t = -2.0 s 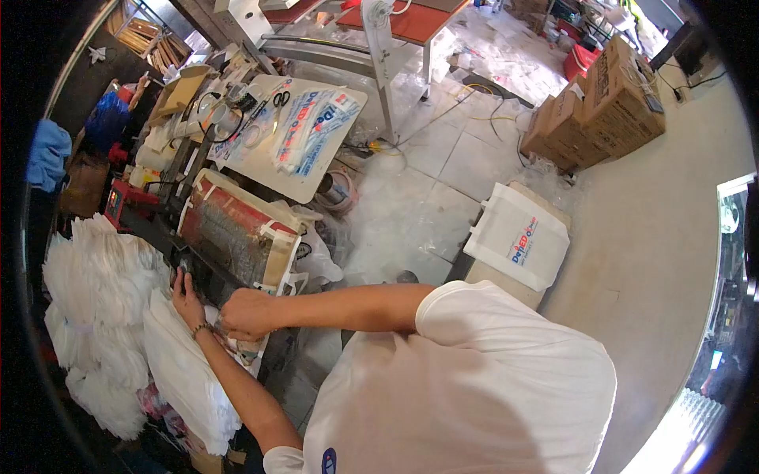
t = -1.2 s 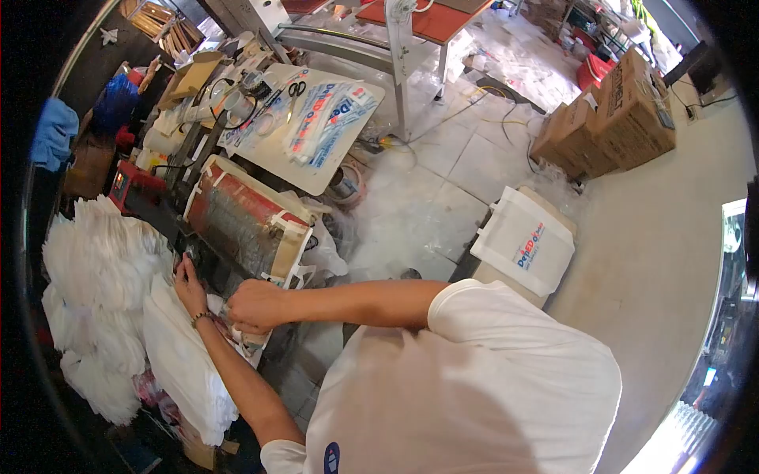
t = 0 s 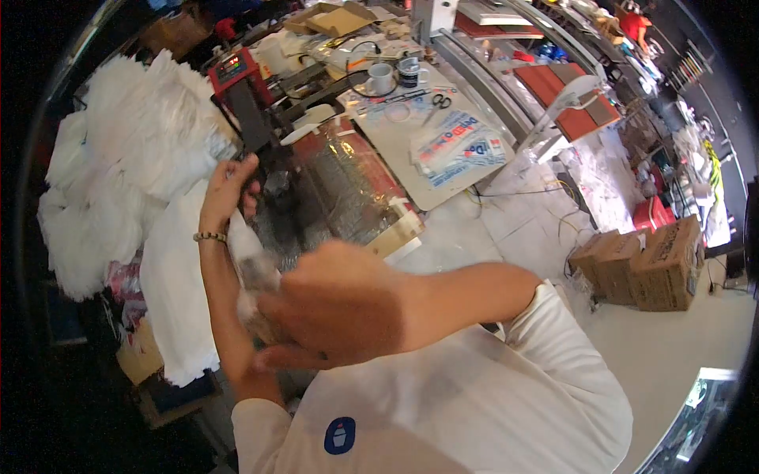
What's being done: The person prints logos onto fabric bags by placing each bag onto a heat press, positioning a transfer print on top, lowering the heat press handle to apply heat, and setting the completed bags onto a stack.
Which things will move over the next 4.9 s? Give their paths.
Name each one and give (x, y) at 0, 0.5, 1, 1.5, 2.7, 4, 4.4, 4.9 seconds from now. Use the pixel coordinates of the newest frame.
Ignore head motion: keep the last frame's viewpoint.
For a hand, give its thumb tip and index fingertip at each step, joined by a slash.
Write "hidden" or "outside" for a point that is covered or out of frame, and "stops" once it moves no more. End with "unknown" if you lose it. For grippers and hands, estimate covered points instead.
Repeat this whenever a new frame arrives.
heat press upper plate with lever handle: (323, 204) (273, 152) (230, 104) (223, 100) stops
white fabric bag: hidden (322, 216) (322, 216) (323, 216) (350, 212) (536, 332) (532, 334) (528, 337)

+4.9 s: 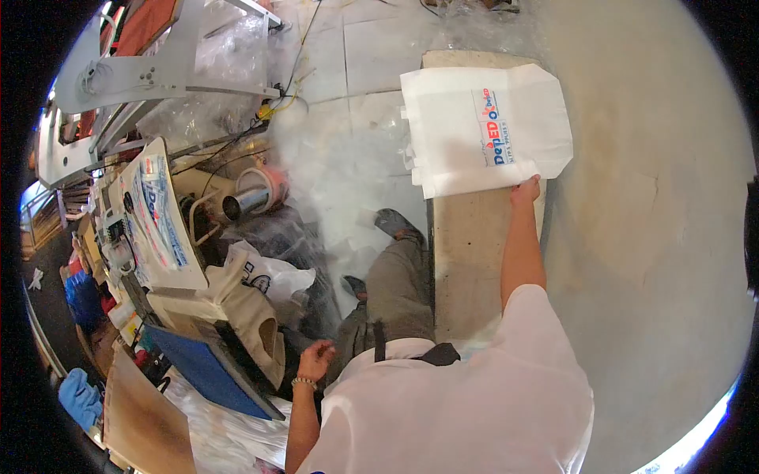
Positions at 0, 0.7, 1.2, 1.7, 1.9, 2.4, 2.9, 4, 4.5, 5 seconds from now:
heat press upper plate with lever handle: (145, 427) (145, 427) (145, 427) (145, 427) (145, 427) (145, 427) (145, 427) (145, 427) (145, 427) (167, 420)
white fabric bag: (486, 128) (477, 125) (334, 262) stops
white fabric bag: (231, 436) (231, 436) (231, 436) (231, 436) (257, 442) (240, 473) (216, 452) (219, 356) stops
clear transfer film with logo: hidden hidden hidden (146, 234) (146, 234) (151, 235) (120, 299) (198, 388) (205, 375) (211, 363)
left hand: (331, 347)/(329, 341) (325, 352)/(326, 352) (230, 457)/(232, 458) (262, 455)/(275, 463) (276, 455)/(286, 461) outside outside/(239, 471) (220, 424)/(217, 426) unknown
right hand: (537, 170)/(527, 166) (472, 172)/(490, 155) (264, 239)/(266, 230) (161, 230)/(147, 239) (161, 227)/(154, 234) (147, 224)/(146, 217) (110, 292)/(110, 281) (214, 399)/(198, 393) unknown

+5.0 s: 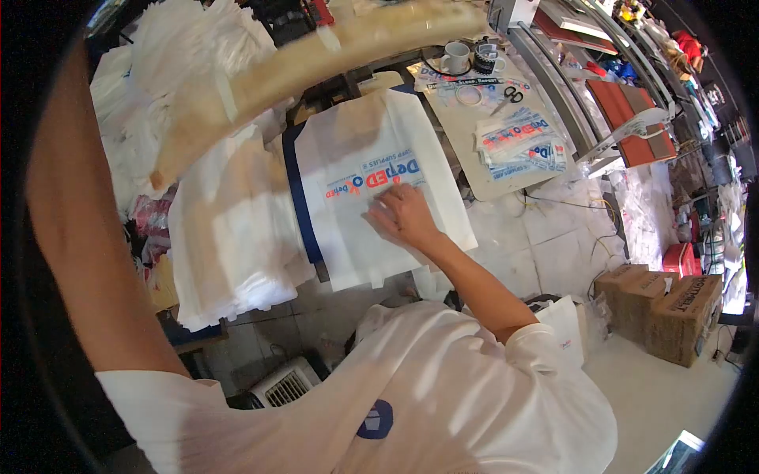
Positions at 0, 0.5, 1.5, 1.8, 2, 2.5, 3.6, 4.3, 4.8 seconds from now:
heat press upper plate with lever handle: (341, 120) (387, 188) (384, 177) stops

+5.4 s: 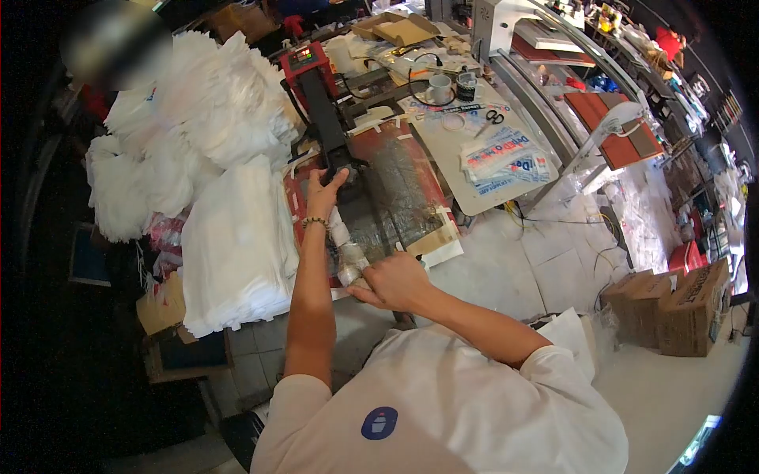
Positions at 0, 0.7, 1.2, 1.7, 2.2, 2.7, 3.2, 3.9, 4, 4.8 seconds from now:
heat press upper plate with lever handle: (370, 204) (346, 207) (315, 136) (295, 85) stops
white fabric bag: hidden (368, 203) (368, 203) (368, 203) (368, 203) (369, 197) (373, 203) (593, 320) (582, 346) (563, 356)
left hand: (345, 167)/(327, 170) (239, 150)/(232, 146) unknown
right hand: (353, 289)/(380, 281) (202, 183)/(282, 138) unknown

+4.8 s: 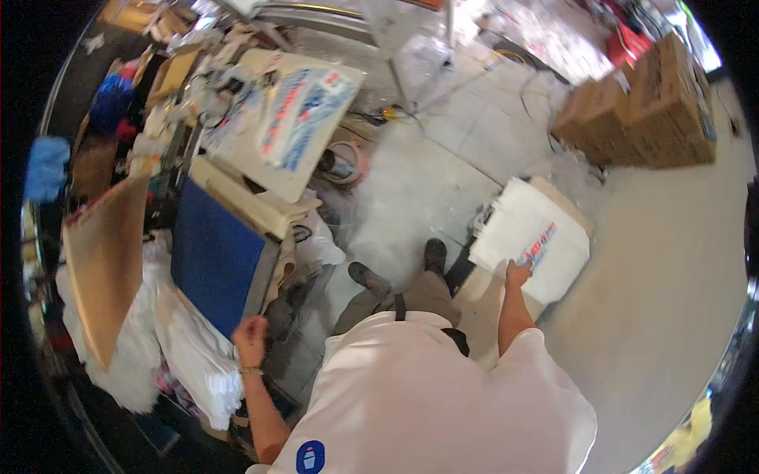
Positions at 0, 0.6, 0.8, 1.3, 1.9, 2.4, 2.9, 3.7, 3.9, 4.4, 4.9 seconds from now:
heat press upper plate with lever handle: (107, 261) (107, 261) (107, 261) (107, 261) (107, 261) (107, 261) (107, 261) (107, 261) (107, 261) (128, 246) (190, 282)
white fabric bag: (531, 239) (393, 287) stops
white fabric bag: (196, 353) (196, 353) (189, 349) (177, 367) (154, 399) (189, 393) (196, 278) (208, 281) stops
clear transfer film with logo: hidden (282, 119) (282, 119) (284, 122) (285, 126) (263, 104) (241, 148) (208, 277) (212, 273) (211, 272) hidden
left hand: (260, 321)/(261, 319) (175, 370)/(185, 381) (184, 376)/(188, 389) (170, 398)/(169, 400) (160, 420)/(160, 423) (182, 406)/(179, 400) (189, 328)/(188, 323) (163, 325)/(154, 315) (102, 341)/(94, 331) unknown
right hand: (505, 254)/(526, 258) (299, 120)/(288, 111) (304, 119)/(292, 115) (311, 121)/(292, 119) (300, 113)/(297, 108) (263, 93)/(273, 86) (245, 139)/(251, 134) (219, 294)/(208, 285) (224, 288)/(210, 277) (221, 288)/(209, 278) (289, 327)/(299, 318)

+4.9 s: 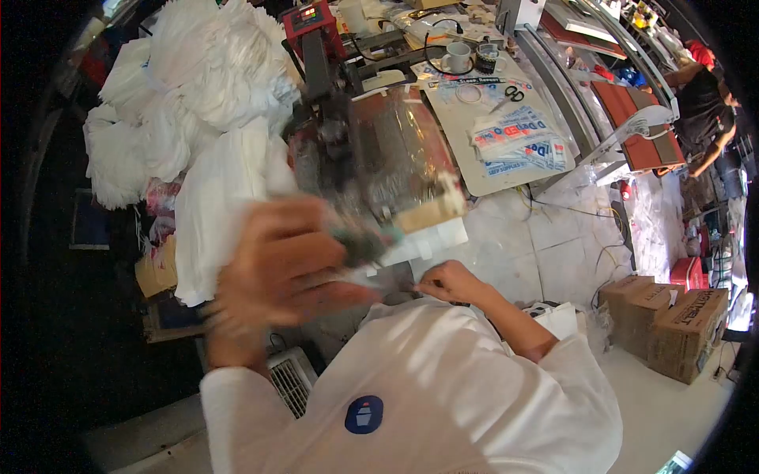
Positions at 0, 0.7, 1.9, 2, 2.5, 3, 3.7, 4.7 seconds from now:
heat press upper plate with lever handle: (374, 166) (362, 182) (372, 170) stops
stack of blank white fabric bags: (225, 201) (225, 201) (245, 212) (244, 211) (230, 213) stops
left hand: (365, 282)/(331, 247) (406, 242)/(380, 247) (188, 200)/(185, 219) (188, 201)/(187, 219) (195, 194)/(184, 209) (206, 181)/(197, 164) (346, 145)/(345, 140) (347, 142)/(326, 138)
right hand: (419, 286)/(429, 284) (477, 318)/(479, 313) (261, 411)/(214, 361) (203, 321)/(195, 280) (240, 227)/(262, 185) (344, 216)/(368, 214) (336, 267)/(363, 256) (338, 265)/(363, 256)

